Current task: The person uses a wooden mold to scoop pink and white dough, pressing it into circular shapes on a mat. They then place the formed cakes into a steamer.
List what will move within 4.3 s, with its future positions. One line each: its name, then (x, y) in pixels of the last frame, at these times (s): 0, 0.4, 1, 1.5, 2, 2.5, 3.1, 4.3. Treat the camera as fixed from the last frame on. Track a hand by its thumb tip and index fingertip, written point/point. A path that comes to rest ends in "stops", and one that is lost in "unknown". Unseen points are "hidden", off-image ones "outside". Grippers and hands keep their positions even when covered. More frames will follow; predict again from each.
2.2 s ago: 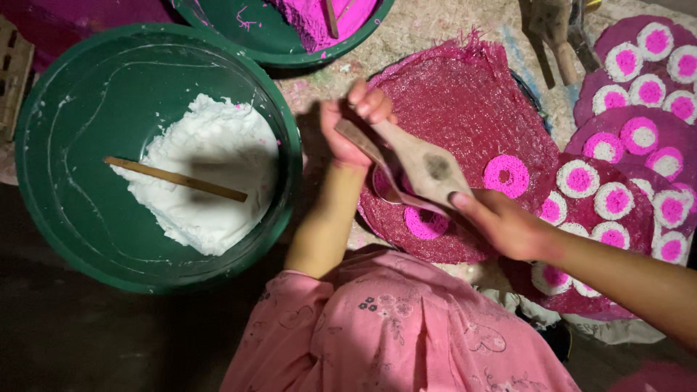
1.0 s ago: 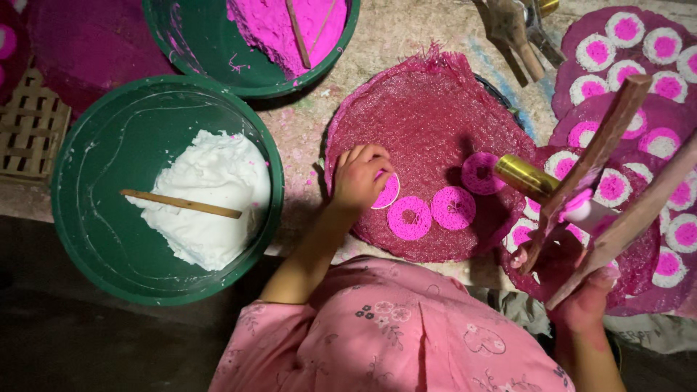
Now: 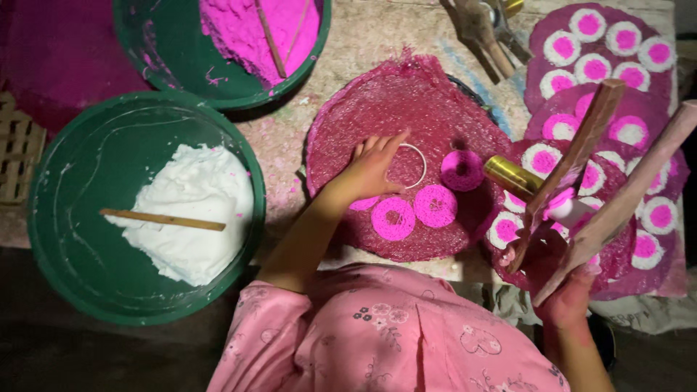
wooden dough press with brass nozzle: (572, 201) (496, 200) (417, 159) (420, 145) (452, 157) (561, 174) (584, 189) (414, 186)
thin white ring mold: (404, 166) (402, 176) (402, 176) (402, 176) (402, 176) (405, 173) (365, 184) (365, 184)
left hand: (402, 190)/(407, 130) (406, 147)/(431, 120) (320, 100)/(339, 114) (335, 81)/(349, 96) (369, 109)/(390, 107) (419, 197)/(412, 133) (352, 126)/(318, 93) (328, 133)/(349, 116)
right hand: (599, 269)/(541, 231) (535, 232)/(496, 238) (444, 175)/(449, 188) (444, 163)/(453, 163) (490, 169)/(500, 196) (599, 215)/(535, 212) (619, 239)/(553, 219) (455, 196)/(446, 227)

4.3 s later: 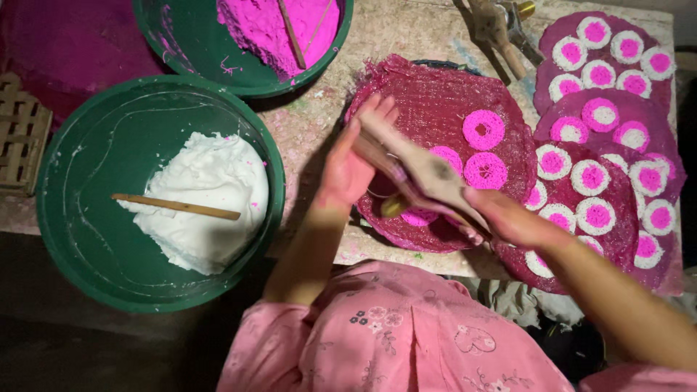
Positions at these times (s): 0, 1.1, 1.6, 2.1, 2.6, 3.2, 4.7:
wooden dough press with brass nozzle: (430, 180) (388, 142) (442, 140) (525, 153) (508, 135) (398, 297) outside
thin white ring mold: (381, 177) (381, 177) (381, 177) (385, 174) (390, 132) (386, 125) (386, 125)
pink-stained wooden spatula: (291, 30) (291, 30) (291, 30) (291, 30) (291, 30) (291, 30) outside
left hand: (350, 124)/(371, 108) (296, 98)/(316, 113) (343, 117)/(364, 108) (383, 199)/(387, 142) (421, 164)/(427, 86) (343, 282)/(358, 272) outside
right hand: (469, 191)/(457, 222) (415, 150)/(421, 150) (486, 144)/(492, 176) (559, 192)/(511, 202) (520, 191)/(502, 198) (414, 322)/(420, 283) outside

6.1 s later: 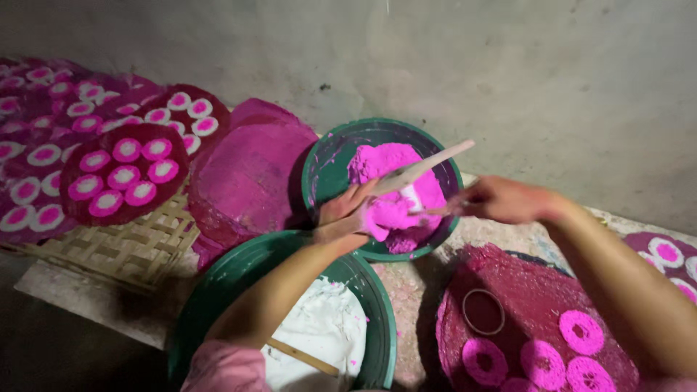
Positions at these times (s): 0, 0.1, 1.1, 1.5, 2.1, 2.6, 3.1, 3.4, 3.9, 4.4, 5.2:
wooden dough press with brass nozzle: (376, 207) (380, 205) (371, 197) (360, 195) (361, 196) (359, 192) (358, 191) (362, 177) (367, 161) (386, 180) (526, 377)
pink-stained wooden spatula: (430, 211) (427, 210) (398, 197) (408, 187) (408, 186) (413, 172) (410, 198) (401, 206) (410, 194) (419, 227) (419, 227)
left hand: (376, 226)/(376, 182) (399, 214)/(400, 186) (394, 216)/(390, 188) (382, 210)/(384, 185) (377, 208)/(375, 172) (375, 198)/(363, 165) (373, 203)/(373, 191) (374, 180)/(360, 155) (384, 173)/(373, 142) (385, 209)/(396, 200) outside/(515, 353)
right hand: (449, 216)/(436, 214) (432, 217)/(431, 216) (415, 204)/(421, 207) (448, 188)/(441, 184) (461, 195)/(451, 189) (467, 188)/(456, 180) (448, 214)/(443, 210) (407, 219)/(400, 198) (414, 202)/(407, 185) (431, 175)/(438, 144) outside/(605, 373)

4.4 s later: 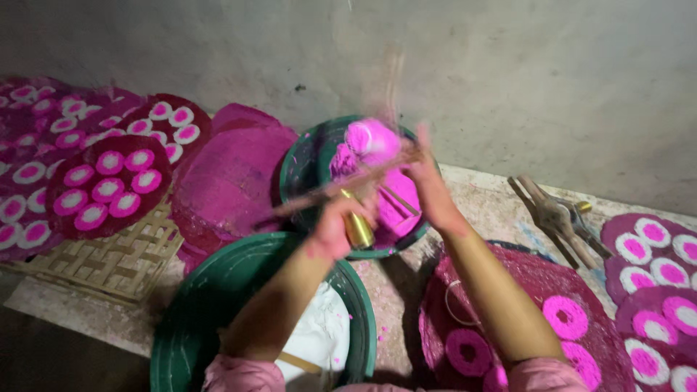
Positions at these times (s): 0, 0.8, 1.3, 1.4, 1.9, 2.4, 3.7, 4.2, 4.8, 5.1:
wooden dough press with brass nozzle: (359, 176) (492, 365) (630, 356) (655, 374) outside outside (507, 344) (487, 348) (656, 376) outside
thin white ring mold: (465, 303) (465, 303) (465, 303) (465, 303) (465, 303) (468, 358) stops
round red mesh mat: (521, 324) (521, 324) (501, 328) (498, 326) (512, 348) (521, 351) stops
left hand: (361, 206)/(372, 196) outside/(489, 342) (435, 277)/(416, 258) (424, 288)/(429, 274) (442, 381)/(442, 356) (474, 378)/(460, 335) (424, 274)/(432, 277) (408, 277)/(415, 282) (464, 390)/(470, 325) (468, 386)/(469, 324)
right hand: (402, 169)/(409, 137) outside/(557, 357) outside/(590, 381) outside/(623, 386) outside outside (538, 369)/(537, 373) (519, 373)/outside outside outside

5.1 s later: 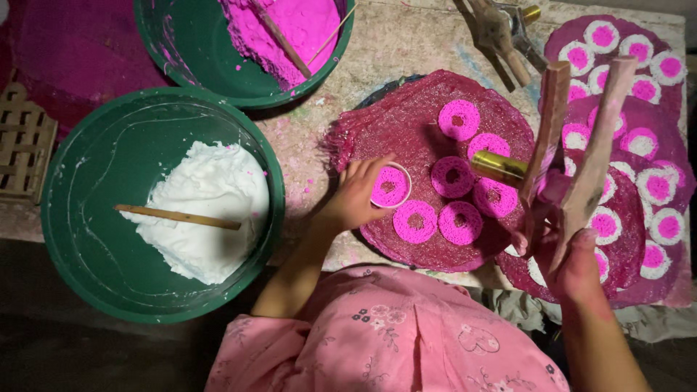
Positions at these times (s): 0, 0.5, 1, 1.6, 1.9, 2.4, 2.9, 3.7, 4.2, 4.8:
wooden dough press with brass nozzle: (564, 187) (583, 203) (465, 164) (435, 137) (432, 121) (449, 126) (548, 109) (594, 178) (401, 302) (228, 139)
thin white ring mold: (389, 185) (416, 149) (416, 154) (416, 154) (416, 154) (416, 154) (418, 153) (418, 102) stops
left hand: (391, 213)/(391, 155) (423, 166)/(419, 111) (372, 75)/(423, 75) (336, 86)/(361, 102) (333, 62)/(358, 84) (357, 76)/(373, 95) (418, 181)/(413, 118) (455, 132)/(476, 41) (372, 330)/(390, 297) (166, 162)/(224, 149)
right hand: (596, 235)/(534, 211) (615, 254)/(550, 226) (510, 177)/(489, 215) (457, 145)/(468, 167) (452, 134)/(468, 144) (473, 135)/(491, 151) (583, 149)/(539, 173) (596, 226)/(562, 214) (447, 322)/(447, 259) (349, 74)/(331, 57)

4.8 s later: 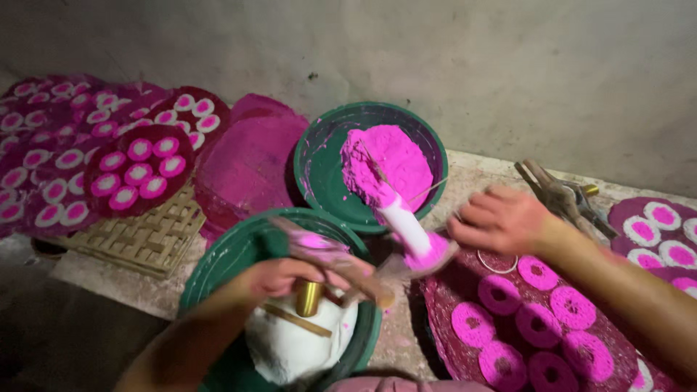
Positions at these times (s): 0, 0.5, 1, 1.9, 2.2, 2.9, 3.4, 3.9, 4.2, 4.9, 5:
wooden dough press with brass nozzle: (365, 267) (312, 150) (311, 155) (340, 174) (327, 164) (327, 168) (329, 169) (361, 189) (339, 179) (338, 173) (341, 172)
pink-stained wooden spatula: (383, 180) (379, 170) (353, 175) (395, 162) (392, 187) (392, 219) (403, 181) (391, 175) (384, 172) (390, 163) (386, 139)
left hand: (321, 277)/(356, 273) (326, 158)/(324, 158) (325, 160)/(322, 154) (360, 178)/(346, 164) (344, 167)/(327, 158) (343, 173)/(332, 165) (347, 170)/(328, 148) (376, 207)/(371, 180) (357, 193)/(352, 176) (356, 183)/(346, 162) (356, 181)/(343, 154)
right hand: (463, 234)/(454, 222) (382, 171)/(387, 165) (359, 185)/(360, 187) (433, 177)/(415, 175) (429, 195)/(413, 186) (418, 227)/(418, 224) (438, 184)/(420, 189) (394, 203)/(385, 191) (422, 179)/(410, 168) (423, 167)/(420, 164) (427, 145)/(425, 145)

